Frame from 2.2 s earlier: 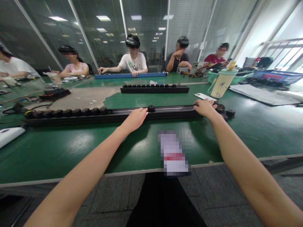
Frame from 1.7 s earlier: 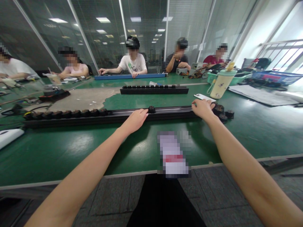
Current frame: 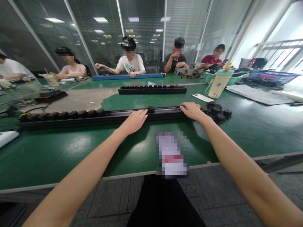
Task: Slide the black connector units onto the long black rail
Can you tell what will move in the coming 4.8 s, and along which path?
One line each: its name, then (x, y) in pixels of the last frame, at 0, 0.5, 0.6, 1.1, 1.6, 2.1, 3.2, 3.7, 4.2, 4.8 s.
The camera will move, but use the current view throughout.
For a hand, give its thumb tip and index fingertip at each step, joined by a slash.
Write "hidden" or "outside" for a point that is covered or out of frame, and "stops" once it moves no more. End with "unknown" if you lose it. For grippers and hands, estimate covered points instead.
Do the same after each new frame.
left hand: (147, 116)/(149, 112) (147, 116)/(149, 112) (148, 116)/(149, 112) (148, 117)/(149, 112) (150, 118)/(150, 111) (150, 119)/(149, 112) (151, 109)/(149, 115) (152, 113)/(150, 115) stops
right hand: (181, 107)/(180, 108) (181, 107)/(180, 108) (181, 107)/(180, 108) (181, 107)/(179, 108) (181, 107)/(179, 108) (176, 106)/(175, 108) (170, 109)/(169, 109) (169, 110)/(167, 108) (162, 117)/(158, 111) (162, 116)/(158, 112)

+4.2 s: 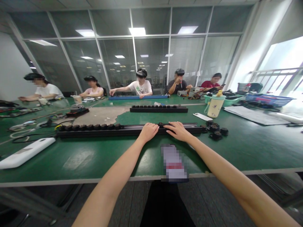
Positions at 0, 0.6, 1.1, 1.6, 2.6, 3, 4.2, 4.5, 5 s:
left hand: (159, 128)/(157, 129) (159, 128)/(158, 129) (159, 128)/(158, 129) (155, 124)/(154, 126) (131, 122)/(121, 121) (132, 123)/(121, 121) (132, 123)/(125, 124) stops

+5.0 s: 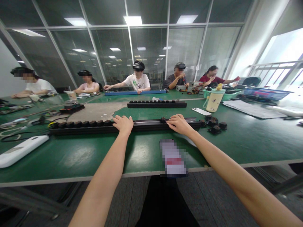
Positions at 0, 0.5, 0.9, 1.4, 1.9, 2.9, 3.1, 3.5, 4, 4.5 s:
black connector unit: (163, 120) (164, 120) (164, 120) (164, 120) (165, 120) (166, 119) (166, 119) (168, 120) stops
right hand: (168, 124)/(166, 124) (169, 123)/(167, 125) (169, 124)/(167, 124) (170, 124)/(168, 124) (171, 123)/(169, 124) (171, 123)/(170, 125) (171, 123)/(170, 125) (171, 121)/(172, 125) (169, 123)/(165, 119) (168, 124)/(166, 122)

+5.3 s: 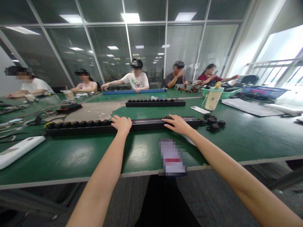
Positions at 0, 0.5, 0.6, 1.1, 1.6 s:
right hand: (166, 125)/(163, 119) (164, 127)/(162, 118) (165, 125)/(162, 118) (167, 124)/(163, 118) (168, 120)/(168, 114)

